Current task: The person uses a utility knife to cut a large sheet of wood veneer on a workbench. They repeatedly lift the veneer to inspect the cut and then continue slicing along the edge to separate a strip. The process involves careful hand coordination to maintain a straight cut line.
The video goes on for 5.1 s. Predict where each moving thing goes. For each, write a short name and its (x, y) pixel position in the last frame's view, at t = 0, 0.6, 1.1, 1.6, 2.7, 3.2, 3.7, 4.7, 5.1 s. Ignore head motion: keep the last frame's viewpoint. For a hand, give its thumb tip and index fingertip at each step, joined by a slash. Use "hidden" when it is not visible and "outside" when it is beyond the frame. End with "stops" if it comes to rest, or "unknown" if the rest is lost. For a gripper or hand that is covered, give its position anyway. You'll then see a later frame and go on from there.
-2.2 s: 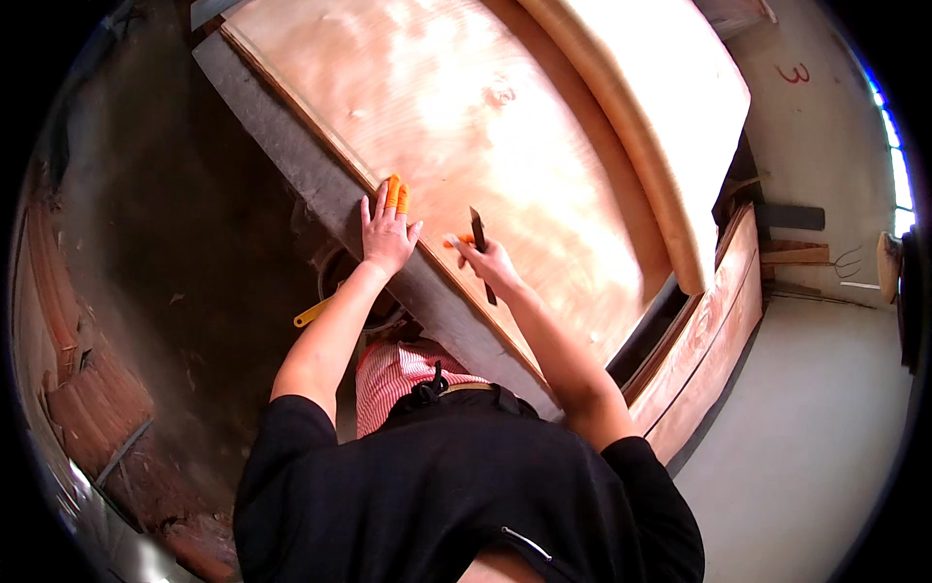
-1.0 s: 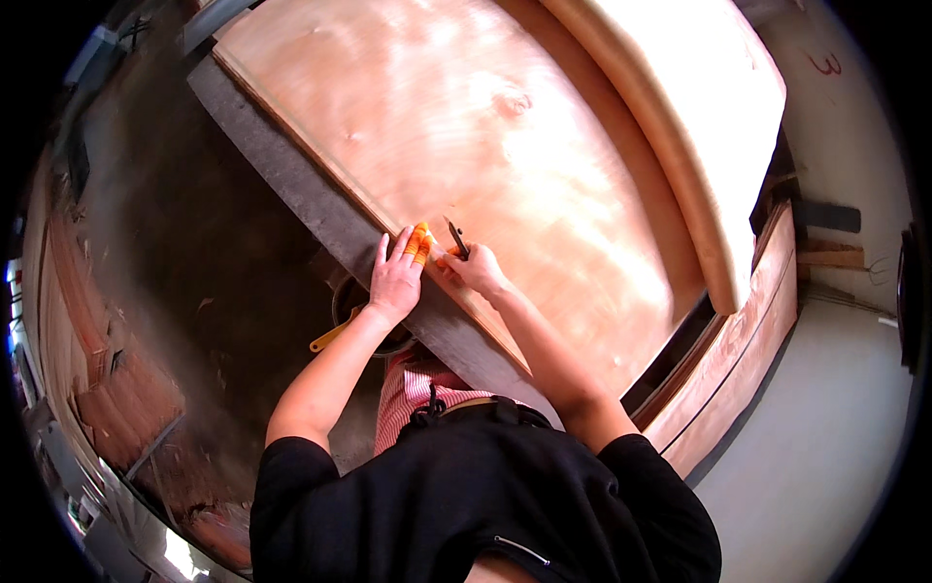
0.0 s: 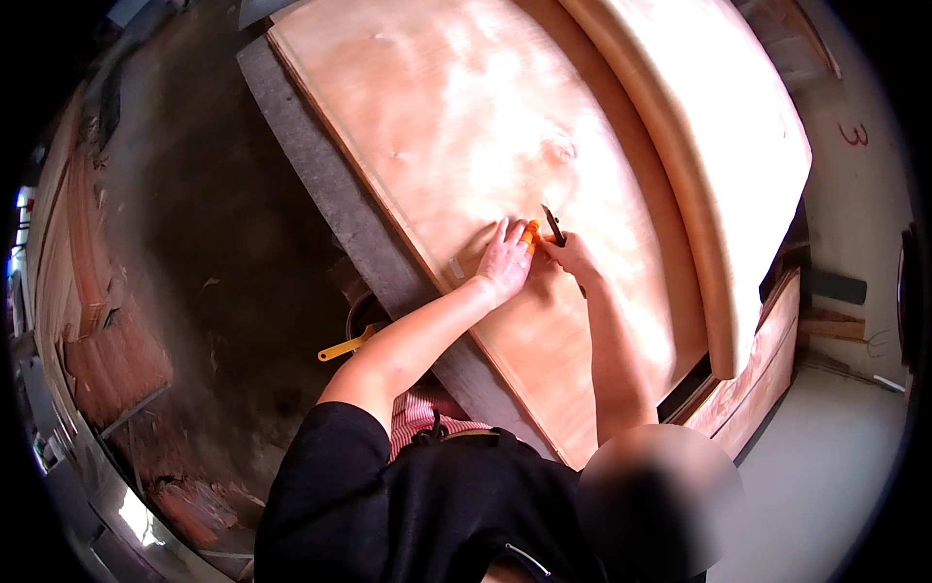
black utility knife: (558, 233) (565, 231) (610, 289) (555, 257) (409, 132) (515, 247) (576, 411) (590, 474) (596, 463)
large wood veneer sheet: (721, 146) (721, 146) (721, 146) (721, 146) (721, 146) (721, 146) (721, 146) (721, 146) (757, 250)
short white paper tape strip: (537, 239) (547, 240) (596, 262) (530, 232) hidden (399, 157) (389, 145) stops
left hand: (525, 261)/(530, 238) (532, 267)/(535, 240) (519, 244)/(521, 217) (417, 175)/(380, 135) (388, 165)/(379, 145) (406, 179)/(401, 151) (396, 152)/(363, 117) (698, 351)/(724, 331) (699, 333)/(718, 310)
right hand: (539, 242)/(542, 248) (551, 245)/(556, 252) (603, 271)/(593, 261) (540, 245)/(532, 237) (403, 144)/(423, 140) (497, 253)/(496, 253) (566, 397)/(558, 394) (593, 461)/(589, 455) (600, 453)/(595, 448)

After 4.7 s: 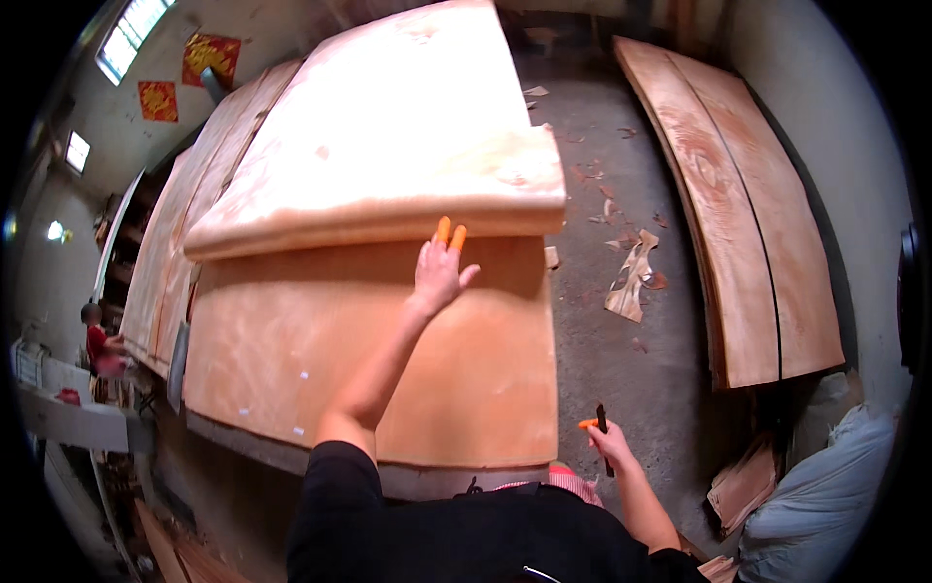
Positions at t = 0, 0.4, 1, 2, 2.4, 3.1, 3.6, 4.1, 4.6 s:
black utility knife: (604, 437) (608, 420) (577, 266) (572, 412) (617, 416) (581, 289) (687, 273) (655, 291) (717, 345)
large wood veneer sheet: (393, 138) (407, 159) (397, 166) (387, 311) (454, 372) stops
long white paper tape strip: hidden hidden hidden outside outside (500, 139) (561, 303) (636, 382) (632, 347)
left hand: (474, 270)/(457, 232) (496, 245)/(477, 213) (500, 352)/(483, 316) (499, 323)/(487, 279) outside (561, 334)/(560, 325) (447, 340)/(454, 329) (609, 254)/(625, 232) (416, 277)/(492, 247)
right hand: (588, 427)/(581, 426) (597, 410)/(589, 411) (575, 245)/(559, 246) (563, 402)/(550, 394) (611, 402)/(602, 393) (565, 294)/(554, 286) (667, 249)/(630, 266) (611, 296)/(592, 292) (704, 324)/(695, 318)

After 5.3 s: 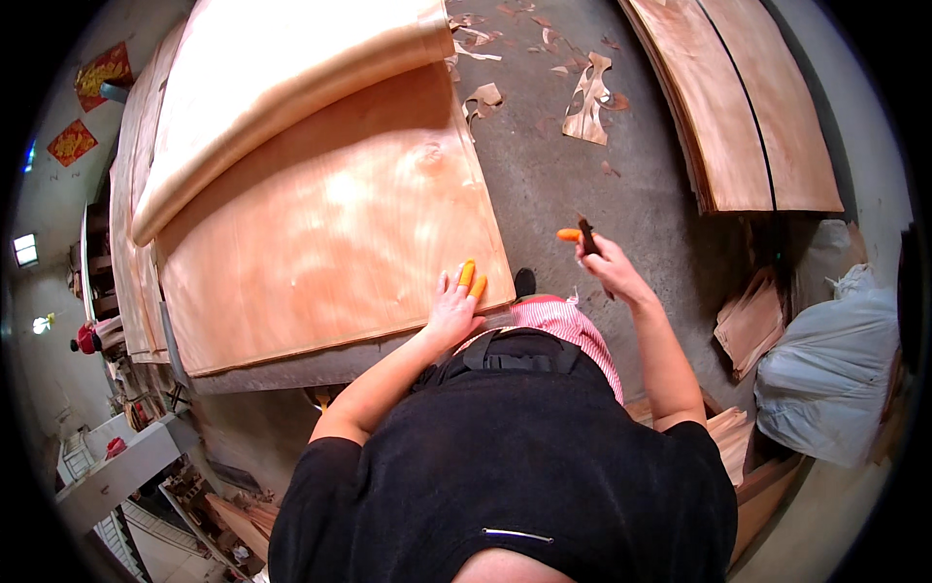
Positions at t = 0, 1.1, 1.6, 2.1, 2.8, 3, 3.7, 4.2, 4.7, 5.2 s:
black utility knife: (593, 252) (494, 215) (497, 218) (491, 217) (540, 203) (537, 236) (464, 285) (485, 267) (427, 285) (413, 235)
long white paper tape strip: hidden (476, 221) (476, 221) (477, 222) (528, 210) (515, 254) (453, 300) (473, 279) (417, 310) (442, 279)
left hand: (485, 319)/(482, 277) (490, 285)/(480, 261) (490, 277)/(479, 237) (489, 282)/(475, 245) (478, 258)/(465, 222) (434, 275)/(417, 247) (487, 334)/(455, 301) (491, 333)/(461, 298) (433, 335)/(402, 315) (433, 323)/(398, 298)
right hand: (585, 258)/(579, 253) (483, 228)/(487, 233) (487, 230)/(489, 234) (485, 231)/(492, 233) (546, 216)/(547, 220) (533, 256)/(528, 259) (460, 302)/(470, 303) (496, 270)/(500, 268) (426, 303)/(432, 302) (401, 252)/(412, 257)

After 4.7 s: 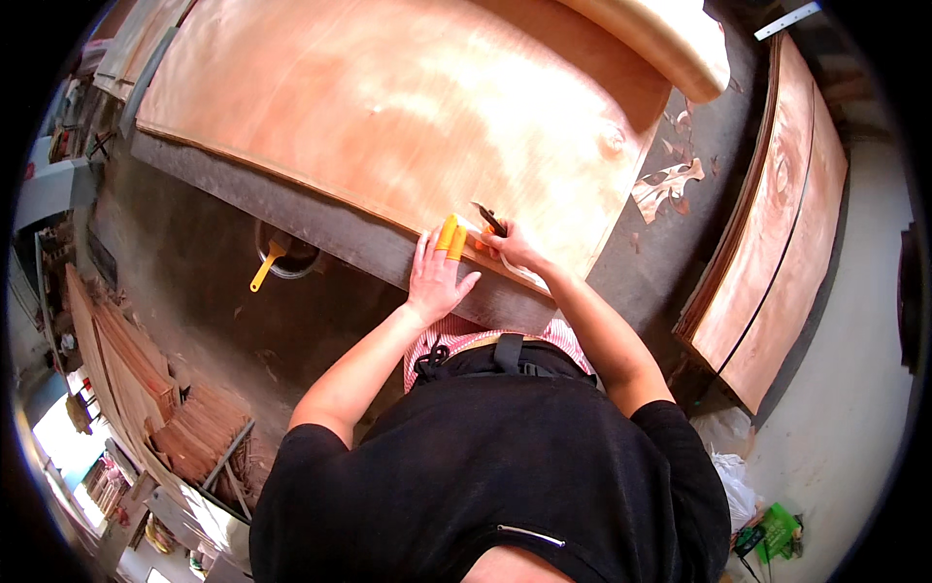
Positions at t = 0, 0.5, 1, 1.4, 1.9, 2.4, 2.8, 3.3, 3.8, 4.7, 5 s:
black utility knife: (494, 223) (536, 177) (547, 168) (692, 236) (690, 445) (474, 336) (335, 284) (344, 253) (321, 288) (204, 180) (233, 122)
long white paper tape strip: (488, 245) (549, 246) (560, 239) (618, 273) (629, 409) (445, 330) (332, 309) (334, 270) (304, 293) (197, 195) (212, 162)
yellow-handled brush: (269, 262) (269, 262) (269, 262) (269, 262) (269, 262) (269, 262) (269, 262) (284, 251) (289, 243) (237, 234) (237, 234)
left hand: (477, 278)/(464, 236) (484, 265)/(468, 215) (515, 214)/(502, 162) (509, 212)/(497, 167) (483, 217)/(493, 177) (341, 284)/(330, 252) (278, 288)/(258, 273) (276, 257)/(281, 258) (274, 241)/(273, 239) (185, 170)/(189, 170) (202, 121)/(199, 118)
right hand: (480, 239)/(482, 240) (513, 180)/(514, 191) (542, 179)/(543, 184) (672, 240)/(663, 231) (681, 445)/(669, 436) (447, 330)/(445, 331) (322, 296)/(327, 297) (333, 256)/(333, 263) (306, 287)/(308, 288) (196, 187)/(199, 192) (225, 133)/(228, 139)

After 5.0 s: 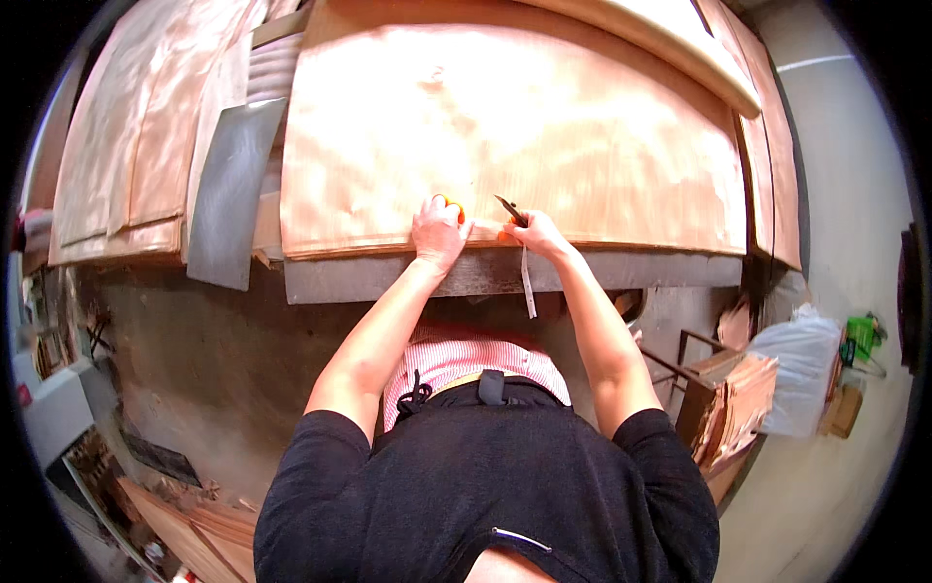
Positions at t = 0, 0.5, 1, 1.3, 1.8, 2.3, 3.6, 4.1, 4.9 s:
black utility knife: (514, 213) (510, 222) (529, 158) (498, 135) (524, 154) (483, 154) (376, 160) (371, 164) (575, 181)
large wood veneer sheet: (663, 32) (663, 32) (663, 32) (663, 32) (663, 32) (663, 32) (663, 32) (663, 32) outside
long white paper tape strip: (523, 262) (519, 268) (525, 221) (497, 201) (514, 191) (470, 177) (367, 180) (356, 172) (565, 166)
left hand: (468, 220)/(454, 217) (490, 278)/(474, 227) (483, 272)/(471, 223) (479, 190)/(453, 149) (504, 198)/(483, 158) (469, 219)/(454, 184) (373, 255)/(346, 227) (367, 210)/(344, 175) outside
right hand: (505, 228)/(510, 234) (499, 235)/(505, 240) (517, 175)/(518, 185) (486, 150)/(489, 160) (524, 163)/(524, 168) (475, 175)/(477, 181) (377, 177)/(383, 182) (374, 172)/(379, 174) (573, 162)/(568, 172)

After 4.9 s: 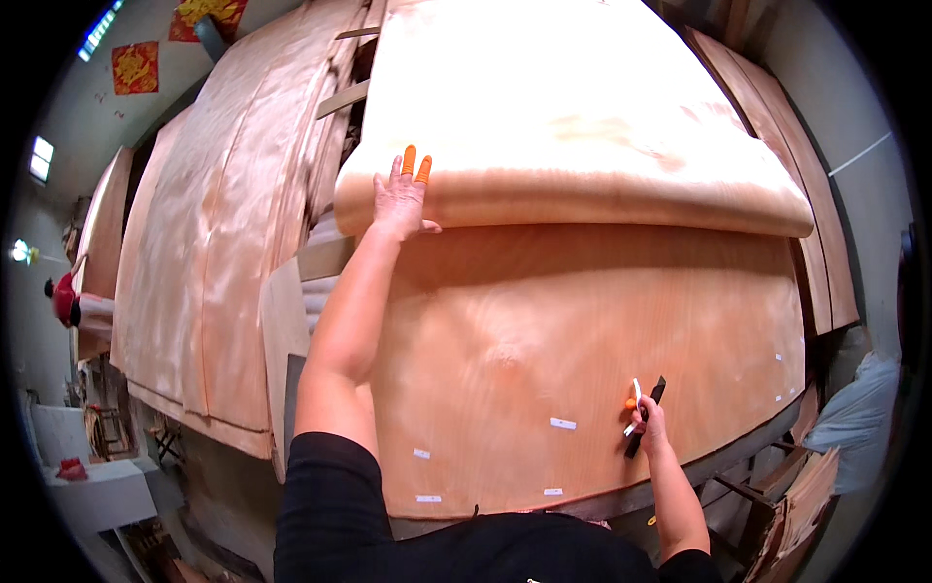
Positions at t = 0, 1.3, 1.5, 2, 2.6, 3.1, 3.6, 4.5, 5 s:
black utility knife: (645, 415) (651, 448) (651, 467) (658, 495) (663, 516) (634, 456) (616, 443) (609, 445) (638, 428)
large wood veneer sheet: (553, 117) (574, 158) (563, 166) (578, 299) (565, 346) (558, 353) stops
long white paper tape strip: (636, 401) (642, 422) (642, 442) (649, 473) (642, 507) (620, 465) (601, 457) (596, 457) (607, 441)
left hand: (434, 227)/(423, 163) (280, 267)/(326, 258) (282, 307)/(319, 293) (290, 416)/(350, 403) (547, 469)/(535, 437) (571, 505)/(562, 472) (582, 503)/(564, 476) (599, 491)/(587, 466) (598, 495)/(592, 467)
right hand: (644, 395)/(639, 407) (648, 429)/(636, 435) (649, 448)/(636, 453) (653, 483)/(645, 488) (647, 515)/(639, 515) (625, 470)/(621, 471) (607, 459)/(604, 459) (612, 455)/(615, 449) (621, 446)/(617, 442)

